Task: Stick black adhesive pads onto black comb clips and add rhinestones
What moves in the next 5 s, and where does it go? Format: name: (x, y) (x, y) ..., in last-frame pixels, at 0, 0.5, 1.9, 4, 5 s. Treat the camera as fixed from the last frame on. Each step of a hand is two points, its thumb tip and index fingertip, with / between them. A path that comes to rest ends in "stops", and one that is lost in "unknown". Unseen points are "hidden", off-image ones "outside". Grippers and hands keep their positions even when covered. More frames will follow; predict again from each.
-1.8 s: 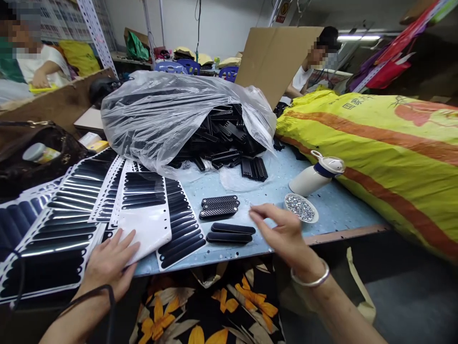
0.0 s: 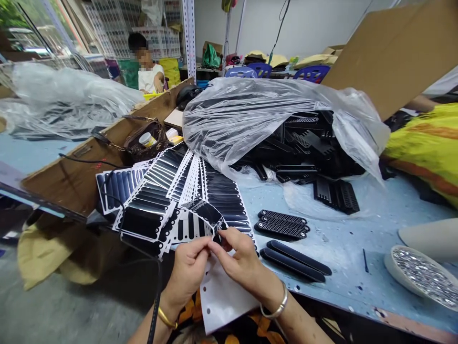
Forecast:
white backing sheet of black adhesive pads: (218, 268) (222, 265) (195, 223) (207, 177) (207, 177)
black lattice comb clip: (279, 232) (279, 232) (279, 232) hidden (290, 234)
black adhesive pad strip: hidden (217, 227) (284, 226) (311, 230) (290, 231)
left hand: (211, 248)/(220, 252) (208, 239)/(212, 239) (176, 182)/(178, 190) (321, 236)/(311, 248) (264, 228)/(270, 225)
right hand: (212, 241)/(217, 249) (213, 242)/(214, 241) (310, 240)/(303, 250) unknown

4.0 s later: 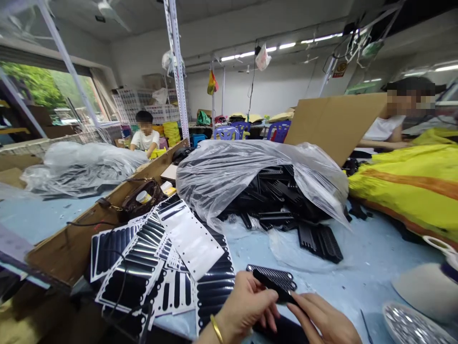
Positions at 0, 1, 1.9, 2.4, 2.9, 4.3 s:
black adhesive pad strip: (276, 288) (274, 289) (268, 292) stops
left hand: (282, 293)/(279, 309) (249, 286)/(255, 283) (250, 294)/(256, 289) (250, 294)/(255, 289) (250, 292)/(255, 289) (254, 284)/(254, 283)

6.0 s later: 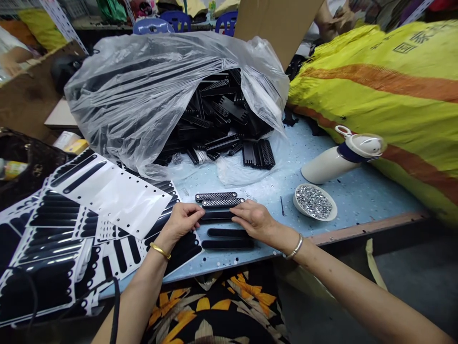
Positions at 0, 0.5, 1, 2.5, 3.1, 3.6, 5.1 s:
black lattice comb clip: (217, 218) (219, 218) (221, 217) (248, 219) (245, 216) (244, 218) (236, 224)
black adhesive pad strip: (217, 215) (219, 215) (222, 214) (248, 216) (246, 214) (245, 216) (236, 221)
left hand: (207, 212)/(205, 216) (207, 213)/(205, 216) (207, 213)/(205, 216) (226, 220)/(228, 220) stops
right hand: (233, 216)/(226, 212) (233, 218)/(225, 212) (237, 217)/(232, 208) (237, 217)/(239, 211) (236, 210)/(243, 218) (243, 209)/(241, 212) (242, 201)/(241, 214)

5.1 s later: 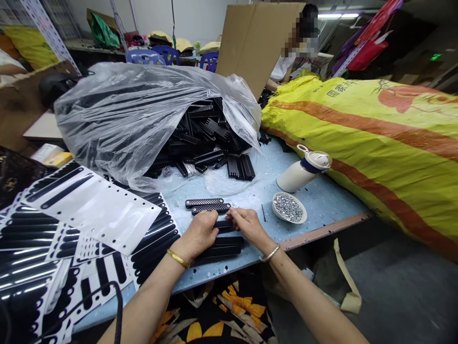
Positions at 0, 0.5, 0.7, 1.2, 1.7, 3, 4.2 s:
white backing sheet of black adhesive pads: (97, 207) (97, 207) (97, 207) (97, 207) (106, 214) (110, 246) (130, 225)
black lattice comb clip: (223, 226) (210, 228) (205, 229) (207, 239) stops
black adhesive pad strip: (223, 224) (210, 225) (205, 226) (207, 237) stops
left hand: (214, 229)/(215, 227) (196, 228)/(196, 229) (195, 230)/(194, 232) (186, 229)/(186, 223) (114, 238)/(121, 227) (63, 222)/(65, 235) (111, 243)/(113, 251)
right hand: (228, 208)/(228, 222) (220, 216)/(223, 220) (210, 220)/(218, 225) (240, 207)/(242, 221) (191, 230)/(191, 236) (125, 252)/(130, 234) (125, 245)/(119, 234)

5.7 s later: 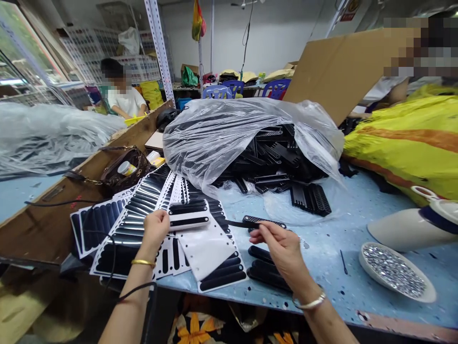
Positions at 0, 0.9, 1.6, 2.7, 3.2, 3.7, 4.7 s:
white backing sheet of black adhesive pads: (200, 234) (189, 230) stops
black lattice comb clip: (272, 234) (272, 234) (272, 234) (272, 234) (266, 241) stops
black adhesive pad strip: (243, 225) (285, 285) (277, 258) (299, 238) (273, 239) (267, 237) (265, 240)
left hand: (169, 217)/(170, 222) (267, 263)/(258, 268) (272, 255)/(265, 247) (256, 247)/(258, 245) (248, 239)/(252, 238) stops
right hand: (258, 224)/(253, 226) (314, 289)/(304, 278) (289, 264)/(285, 265) (309, 255)/(304, 255) (296, 249)/(288, 246) (289, 243)/(284, 248) (284, 244)/(285, 253)

